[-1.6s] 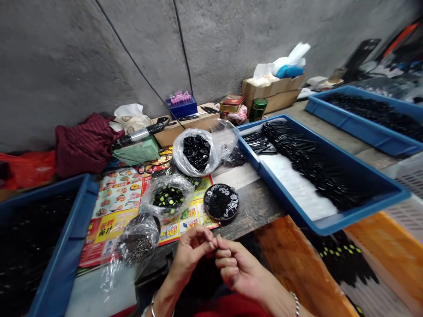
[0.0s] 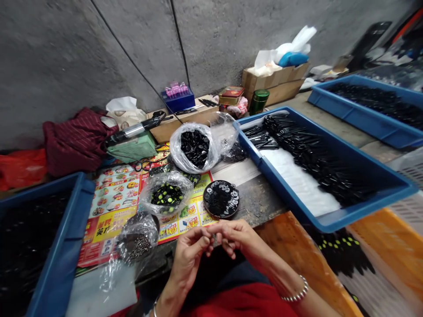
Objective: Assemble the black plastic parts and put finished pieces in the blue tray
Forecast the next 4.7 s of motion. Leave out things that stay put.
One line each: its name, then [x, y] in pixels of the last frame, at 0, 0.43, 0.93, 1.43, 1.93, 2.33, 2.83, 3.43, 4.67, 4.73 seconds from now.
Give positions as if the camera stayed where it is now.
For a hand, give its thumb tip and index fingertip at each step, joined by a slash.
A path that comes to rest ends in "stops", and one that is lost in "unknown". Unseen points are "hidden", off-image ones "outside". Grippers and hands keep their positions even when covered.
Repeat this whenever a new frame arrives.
long black plastic watch strap: hidden hidden hidden [269, 136] [233, 255] [227, 266] [220, 274] [242, 242] [244, 236] [244, 236]
right hand: [222, 226]/[216, 240] [242, 210]/[251, 235] [272, 147]/[265, 145] [270, 136]/[266, 135] [241, 259]/[237, 259] [230, 266]/[233, 276] [220, 269]/[222, 277] [242, 235]/[240, 238] [245, 233]/[249, 243] [245, 233]/[249, 243]

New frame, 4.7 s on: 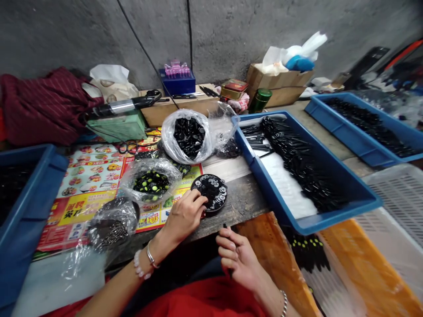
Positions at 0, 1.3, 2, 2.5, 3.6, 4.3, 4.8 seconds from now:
long black plastic watch strap: [226, 232] [218, 250] [205, 248] [203, 253] hidden hidden [194, 299]
small black plastic strap loop: hidden [203, 196] [200, 239] [199, 244] hidden hidden hidden
left hand: [203, 205]/[208, 203] [199, 197]/[207, 197] [195, 240]/[204, 239] [193, 246]/[201, 245] outside outside outside
right hand: [228, 229]/[230, 239] [217, 239]/[204, 246] [202, 249]/[200, 245] [202, 251]/[198, 250] unknown

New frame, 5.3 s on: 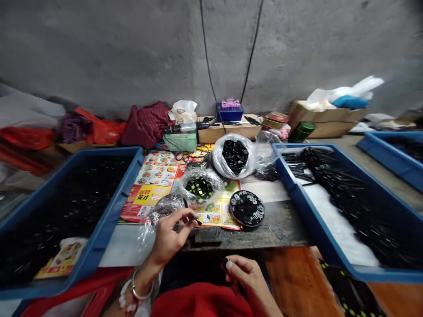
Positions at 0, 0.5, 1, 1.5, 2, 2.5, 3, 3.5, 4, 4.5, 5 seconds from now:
long black plastic watch strap: [229, 272] [240, 259] [246, 259] [246, 266] [243, 272] [240, 272] [240, 270] [239, 269] [243, 244] [243, 230] [243, 217]
short black plastic watch strap: [190, 220] [209, 216] [221, 251] [228, 260] [231, 251] [226, 255] [227, 255] [228, 255] [239, 237] hidden hidden
left hand: [194, 221]/[197, 219] [209, 219]/[212, 218] [224, 254]/[225, 256] [229, 268]/[232, 267] [232, 254]/[232, 248] [228, 253]/[229, 254] [229, 254]/[230, 254] [228, 254]/[231, 257] [231, 213]/[235, 215] [242, 156]/[251, 155] [243, 154]/[250, 156]
right hand: [226, 260]/[222, 271] [236, 243]/[230, 246] [244, 244]/[236, 244] [243, 249]/[234, 248] [241, 254]/[233, 259] [234, 255]/[227, 260] [235, 255]/[226, 259] [235, 254]/[227, 263] [243, 236]/[237, 247] [248, 177]/[242, 180] [251, 180]/[245, 181]

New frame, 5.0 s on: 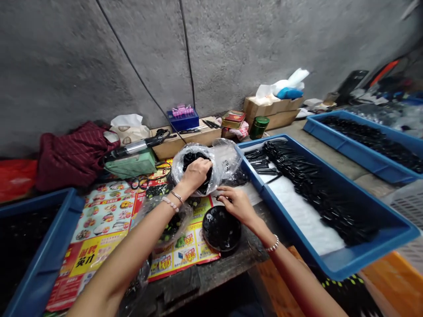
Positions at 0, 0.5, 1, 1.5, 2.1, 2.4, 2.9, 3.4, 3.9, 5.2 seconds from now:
long black plastic watch strap: [215, 257] [212, 241] [197, 299] outside outside outside outside outside outside outside
short black plastic watch strap: hidden hidden hidden outside [173, 316] outside outside outside outside outside
round black plastic watch case: hidden [188, 215] [177, 291] outside outside outside outside outside outside outside
left hand: [206, 169]/[214, 169] [189, 212]/[191, 212] [177, 283]/[178, 276] outside/[173, 313] outside/[182, 314] outside/[186, 315] outside outside outside [121, 293]/[125, 287]
right hand: [220, 197]/[215, 199] [210, 237]/[204, 245] [192, 297]/[187, 304] outside outside outside outside outside outside outside

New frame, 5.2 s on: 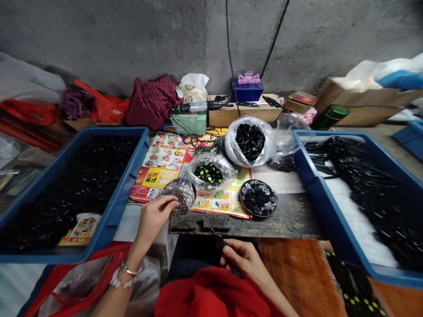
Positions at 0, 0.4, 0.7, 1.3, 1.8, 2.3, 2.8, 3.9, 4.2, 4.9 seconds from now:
long black plastic watch strap: [226, 252] [226, 248] [225, 247] [228, 253] [229, 255] [231, 259] [232, 265] [233, 275] [232, 267] [232, 268]
short black plastic watch strap: [214, 234] [215, 232] [215, 231] [213, 236] [213, 236] [213, 243] [212, 254] [211, 259] [211, 253] [215, 258]
round black plastic watch case: [220, 243] [220, 240] [220, 239] [219, 242] [220, 244] [221, 251] [222, 261] [222, 267] [222, 260] [224, 261]
tiny metal pin: [178, 201] [191, 217] [215, 240] [216, 245] hidden hidden hidden hidden hidden hidden
left hand: [177, 202]/[178, 200] [192, 219]/[190, 218] [215, 243]/[214, 241] [215, 247]/[209, 243] [216, 250]/[217, 230] [220, 254]/[219, 244] [219, 264]/[223, 259] [218, 268]/[228, 264] [217, 262]/[225, 256] [219, 262]/[222, 265]
right hand: [223, 247]/[218, 253] [223, 243]/[215, 246] [223, 246]/[216, 248] [224, 253]/[217, 243] [224, 254]/[216, 250] [222, 257]/[220, 272] [222, 266]/[224, 286] [225, 270]/[231, 290] [225, 266]/[226, 280] [223, 259]/[224, 276]

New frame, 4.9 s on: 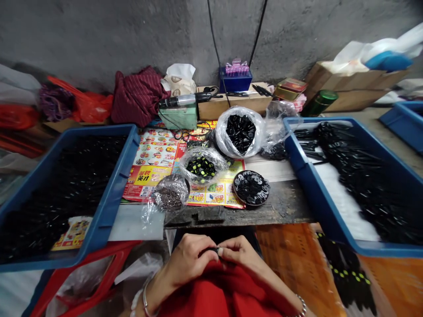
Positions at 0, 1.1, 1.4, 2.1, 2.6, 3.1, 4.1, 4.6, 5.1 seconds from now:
long black plastic watch strap: [226, 257] [227, 263] [226, 258] [226, 261] [226, 254] [224, 254] [236, 265] [237, 263] [233, 257]
short black plastic watch strap: [210, 249] [205, 249] [210, 252] [212, 256] [207, 247] [213, 246] [213, 242] stops
left hand: [214, 253]/[217, 255] [211, 252]/[214, 256] [213, 255]/[221, 251] [213, 257]/[221, 256] [212, 248]/[217, 247] [187, 216]/[188, 234] [216, 244]/[217, 243] [219, 246]/[220, 244] [215, 246]/[222, 245]
right hand: [217, 250]/[219, 265] [217, 257]/[211, 265] [217, 257]/[215, 266] [219, 258]/[220, 271] [219, 251]/[225, 266] [220, 250]/[220, 261] [223, 248]/[222, 264] stops

